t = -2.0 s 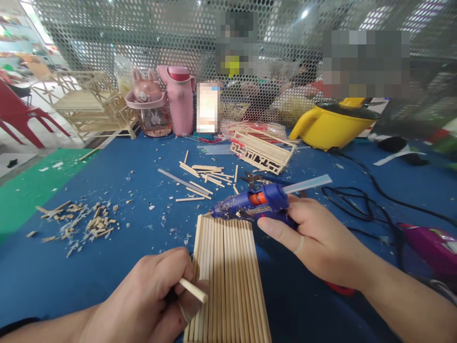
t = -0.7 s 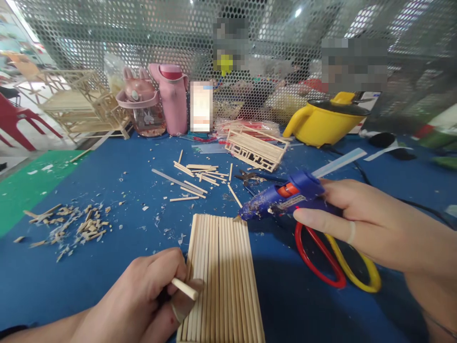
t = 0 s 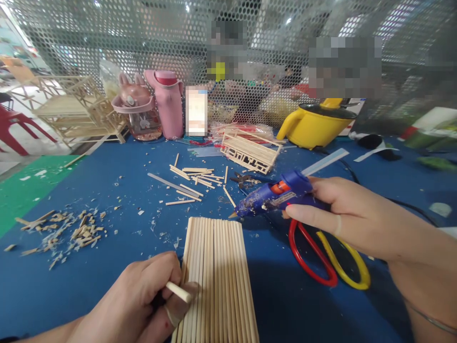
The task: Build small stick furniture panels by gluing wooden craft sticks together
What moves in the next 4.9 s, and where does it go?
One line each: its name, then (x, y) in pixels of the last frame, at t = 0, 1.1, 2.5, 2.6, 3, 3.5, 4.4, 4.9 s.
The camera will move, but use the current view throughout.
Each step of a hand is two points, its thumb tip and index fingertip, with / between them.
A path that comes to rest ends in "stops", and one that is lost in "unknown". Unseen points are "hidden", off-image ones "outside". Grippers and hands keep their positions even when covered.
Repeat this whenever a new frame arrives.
blue hot glue gun: (278, 194) (285, 196) (295, 126) (280, 130) (275, 140) stops
wooden stick furniture panel: (216, 281) (217, 282) (218, 271) (218, 271) (218, 271) (218, 271) (217, 275) (217, 276)
short wooden stick: (177, 291) (177, 291) (182, 254) (182, 251) (193, 230) (227, 232) (215, 219) (214, 219)
right hand: (282, 209)/(271, 204) (288, 210)/(283, 214) (296, 139)/(292, 131) (282, 139)/(278, 129) (290, 129)/(275, 126) (248, 232)/(248, 238) (239, 222)/(241, 234) (236, 218)/(237, 230)

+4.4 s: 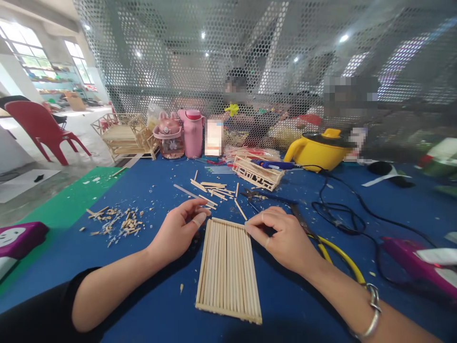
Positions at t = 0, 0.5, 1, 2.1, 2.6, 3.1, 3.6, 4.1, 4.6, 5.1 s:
wooden stick furniture panel: (228, 268) (228, 269) (227, 269) (226, 268) (224, 266) (216, 233) (215, 232) (224, 237) (225, 232) (224, 231)
left hand: (208, 212)/(209, 204) (212, 214)/(211, 207) (213, 215)/(211, 207) (214, 208)/(208, 200) (199, 309)/(193, 273) (195, 211)/(202, 211) (203, 265)/(215, 257) (221, 281)/(217, 268) (205, 264)/(204, 253) (206, 261)/(211, 260)
right hand: (247, 225)/(248, 234) (244, 222)/(245, 232) (244, 222)/(243, 231) (249, 220)/(245, 222) (264, 238)/(240, 211) (276, 256)/(249, 214) (252, 232)/(240, 221) (253, 252)/(257, 252) (259, 260)/(260, 253) (253, 260)/(253, 265)

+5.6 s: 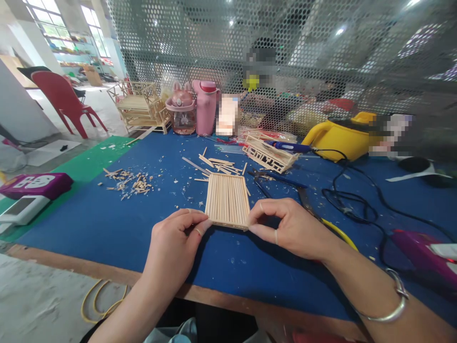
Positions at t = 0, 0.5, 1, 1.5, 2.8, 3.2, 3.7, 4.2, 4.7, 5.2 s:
wooden stick furniture panel: (228, 200) (229, 201) (228, 201) (229, 200) (230, 198) (225, 194) (223, 196) (223, 196) (242, 187) (261, 183)
left hand: (207, 219)/(210, 222) (206, 222)/(209, 217) (206, 220)/(211, 222) (206, 220)/(211, 220) (209, 220)/(201, 201) (223, 225)/(217, 206) (235, 244)/(243, 224) (244, 258)/(245, 223) (269, 307)/(276, 276) (203, 201)/(193, 173)
right hand: (253, 226)/(251, 232) (254, 227)/(252, 231) (251, 225)/(250, 230) (250, 225)/(250, 229) (251, 224)/(253, 226) (256, 211)/(254, 218) (253, 199)/(251, 204) (260, 204)/(243, 180) (279, 175)/(270, 173) (302, 165)/(290, 165)

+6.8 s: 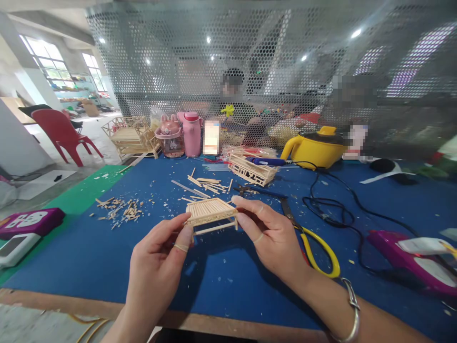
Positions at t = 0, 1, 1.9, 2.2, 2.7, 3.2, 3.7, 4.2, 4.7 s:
wooden stick furniture panel: (211, 212) (207, 213) (198, 225) (207, 227) (209, 227) (207, 220) (214, 220) (211, 226) (209, 227)
left hand: (192, 228)/(191, 214) (191, 231)/(192, 218) (180, 241)/(170, 212) (182, 241)/(182, 227) (191, 198)/(192, 199) (209, 216)/(210, 187) (213, 237)/(219, 189) (216, 219)/(210, 184) (199, 206)/(200, 204)
right hand: (238, 215)/(232, 202) (234, 222)/(223, 212) (241, 228)/(224, 204) (239, 223)/(229, 202) (232, 246)/(226, 203) (228, 240)/(223, 205) (229, 241)/(224, 203) (237, 223)/(234, 194) (237, 199)/(230, 194)

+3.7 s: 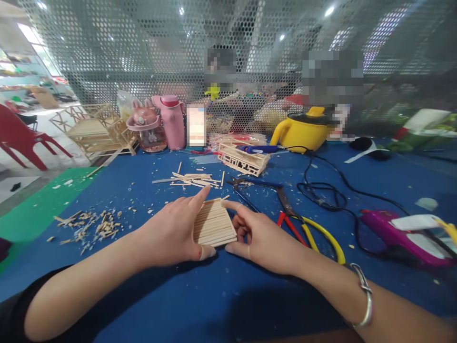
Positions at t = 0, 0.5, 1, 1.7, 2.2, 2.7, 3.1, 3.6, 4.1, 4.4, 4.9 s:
wooden stick furniture panel: (209, 226) (206, 235) (204, 234) (176, 214) (176, 218) (188, 212) (190, 219) (210, 193) (202, 190) (203, 189) (208, 193)
left hand: (210, 246)/(211, 188) (213, 228)/(201, 183) (191, 214)/(191, 207) (169, 207)/(186, 202) (168, 208)/(186, 200) (174, 196)/(184, 194) (161, 178)/(166, 182) (142, 166)/(152, 177) (185, 212)/(190, 214) (179, 197)/(180, 205) (178, 195)/(179, 198)
right hand: (229, 247)/(219, 203) (236, 225)/(229, 191) (232, 196)/(223, 190) (213, 173)/(213, 169) (191, 169)/(192, 165) (215, 186)/(212, 194) (213, 211)/(216, 208) (230, 195)/(222, 188) (228, 189)/(224, 180) (231, 186)/(230, 180) (234, 185)/(236, 182)

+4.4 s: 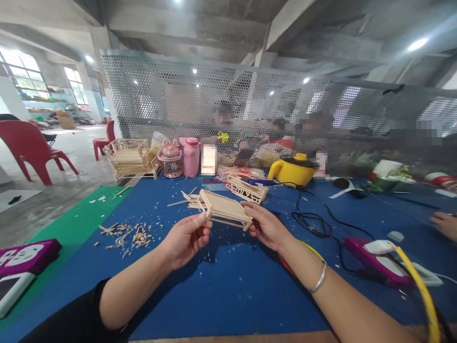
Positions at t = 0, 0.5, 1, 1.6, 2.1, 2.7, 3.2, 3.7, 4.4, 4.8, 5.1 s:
wooden stick furniture panel: (226, 210) (228, 213) (220, 234) (226, 228) (225, 228) (221, 225) (221, 226) (222, 226) (224, 240) (225, 246) (225, 244)
short wooden stick: hidden hidden hidden (194, 202) (191, 202) (195, 219) (195, 219) (190, 211) (199, 214) (202, 225) (200, 220)
left hand: (207, 214)/(208, 220) (205, 214)/(203, 216) (188, 209)/(187, 204) (195, 205)/(194, 199) (197, 208)/(196, 210) (202, 227)/(200, 227) (202, 227)/(200, 226) (200, 215)/(195, 214) (207, 215)/(201, 217) (209, 232)/(203, 234) (200, 225)/(199, 228)
right hand: (242, 209)/(240, 205) (244, 209)/(245, 207) (237, 231)/(235, 219) (246, 228)/(242, 213) (242, 226)/(240, 212) (239, 226)/(237, 211) (237, 226)/(235, 212) (247, 217)/(237, 206) (239, 215)/(235, 205) (239, 223)/(233, 212) (234, 206)/(230, 205)

